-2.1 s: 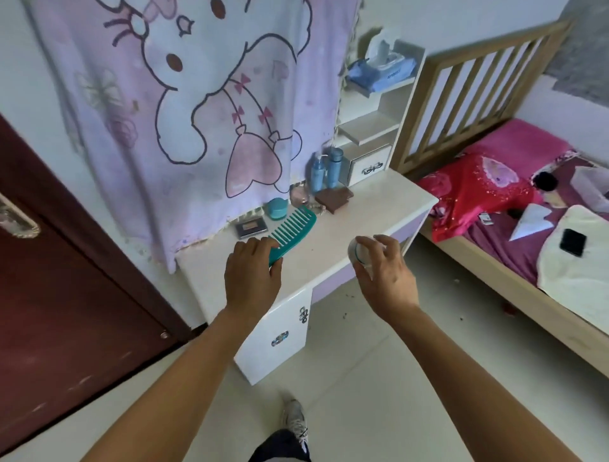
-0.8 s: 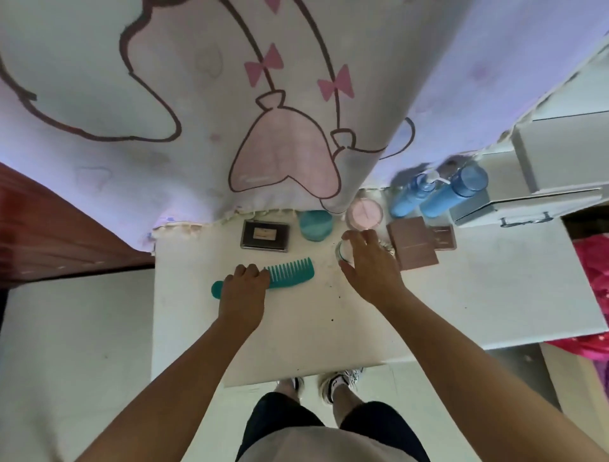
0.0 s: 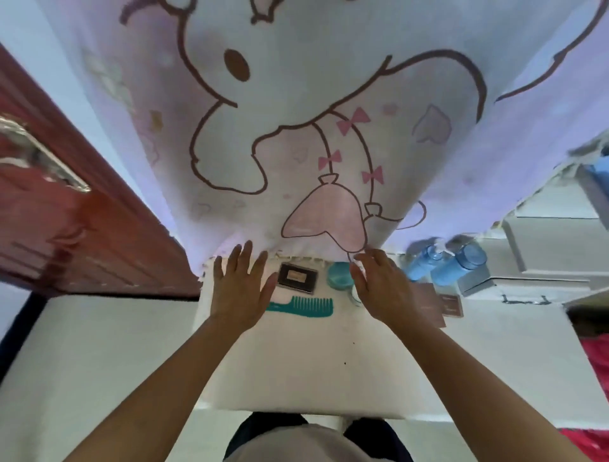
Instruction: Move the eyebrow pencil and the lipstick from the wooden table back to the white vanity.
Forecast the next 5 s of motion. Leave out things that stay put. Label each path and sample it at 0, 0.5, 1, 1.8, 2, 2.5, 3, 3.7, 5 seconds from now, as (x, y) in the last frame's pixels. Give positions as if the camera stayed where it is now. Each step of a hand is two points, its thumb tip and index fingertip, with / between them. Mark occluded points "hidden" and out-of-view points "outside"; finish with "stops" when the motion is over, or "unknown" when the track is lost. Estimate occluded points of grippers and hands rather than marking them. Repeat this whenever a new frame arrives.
left hand: (271, 275)/(259, 259) outside unknown
right hand: (354, 264)/(356, 258) (86, 377)/(77, 328) unknown

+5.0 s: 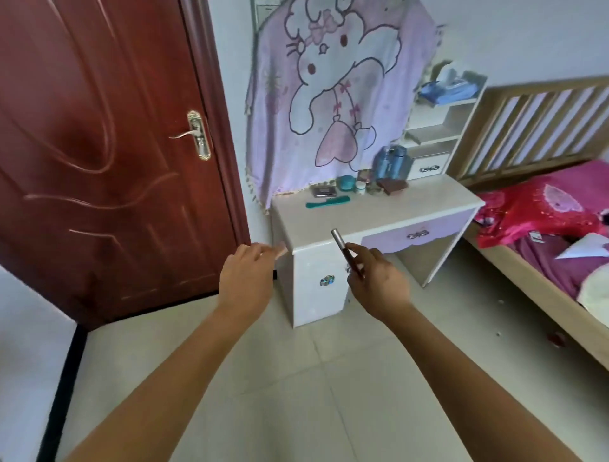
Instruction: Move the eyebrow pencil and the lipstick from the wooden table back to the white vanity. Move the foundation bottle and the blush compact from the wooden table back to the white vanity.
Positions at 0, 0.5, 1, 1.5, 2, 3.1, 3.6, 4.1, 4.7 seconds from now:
pink lipstick tube: (281, 252) (369, 184) (387, 140) (361, 173) (356, 188) hidden (349, 194) stops
brown eyebrow pencil with silver cap: (346, 252) (421, 198) (432, 156) (395, 170) (378, 193) hidden hidden hidden hidden
left hand: (262, 271)/(278, 249) (363, 191)/(367, 182) (385, 147)/(384, 144) (359, 173)/(358, 174) (349, 191)/(351, 189) (335, 166)/(315, 163) (310, 245)/(274, 257) outside unknown
right hand: (354, 273)/(349, 247) (425, 212)/(423, 193) (437, 167)/(435, 154) (404, 174)/(396, 170) (388, 195)/(381, 193) (349, 170)/(340, 159) (292, 220)/(264, 200) (164, 379)/(103, 361) outside

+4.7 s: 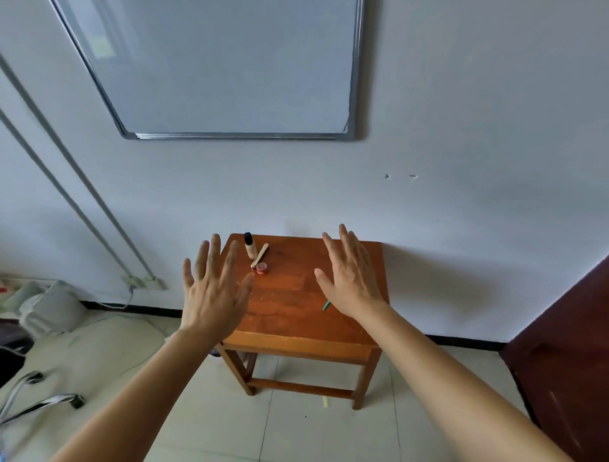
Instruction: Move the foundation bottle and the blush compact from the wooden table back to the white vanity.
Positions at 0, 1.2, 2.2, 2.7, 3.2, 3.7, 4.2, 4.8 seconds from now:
foundation bottle with black cap: (250, 246) (250, 246) (238, 243) (298, 224) outside hidden hidden hidden
small round pink blush compact: (262, 268) (272, 262) (287, 266) (349, 289) outside hidden hidden hidden
left hand: (250, 274)/(232, 241) (237, 261)/(229, 250) (244, 242)/(245, 237) (301, 225)/(304, 223) outside unknown
right hand: (318, 269)/(328, 233) (271, 281)/(270, 258) (285, 270)/(287, 261) (340, 291)/(356, 280) outside unknown

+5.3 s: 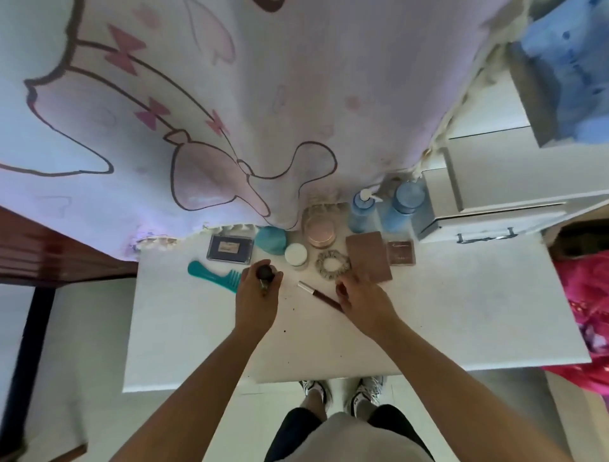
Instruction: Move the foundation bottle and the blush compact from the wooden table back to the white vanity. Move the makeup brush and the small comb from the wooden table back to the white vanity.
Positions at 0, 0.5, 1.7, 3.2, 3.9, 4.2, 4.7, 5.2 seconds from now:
foundation bottle with black cap: (265, 276) (272, 267) hidden hidden hidden hidden (272, 266) (272, 266)

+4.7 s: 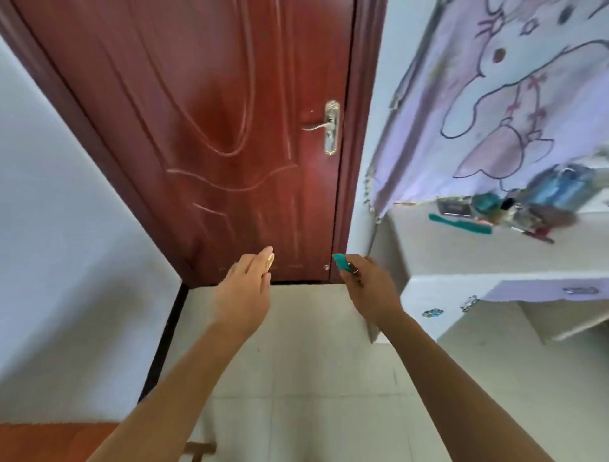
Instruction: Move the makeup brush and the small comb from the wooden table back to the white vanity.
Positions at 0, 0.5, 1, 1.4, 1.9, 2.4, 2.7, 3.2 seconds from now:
gold makeup brush: (269, 262) (478, 203) (606, 160) (596, 190) (564, 221) (548, 231) (534, 225) (531, 225)
teal rat-tail comb: (344, 264) (531, 237) outside outside (605, 231) (586, 234) (579, 235) (573, 237)
left hand: (267, 276)/(268, 249) (468, 213)/(476, 195) (604, 167)/outside (595, 195)/(595, 185) (561, 226)/(551, 219) (544, 227)/(532, 223) (530, 221)/(519, 225) (524, 218)/(516, 223)
right hand: (343, 271)/(342, 259) (533, 239)/(532, 229) outside outside (608, 219)/(606, 216) (600, 223)/(597, 224) (578, 237)/(583, 233) (571, 244)/(579, 233)

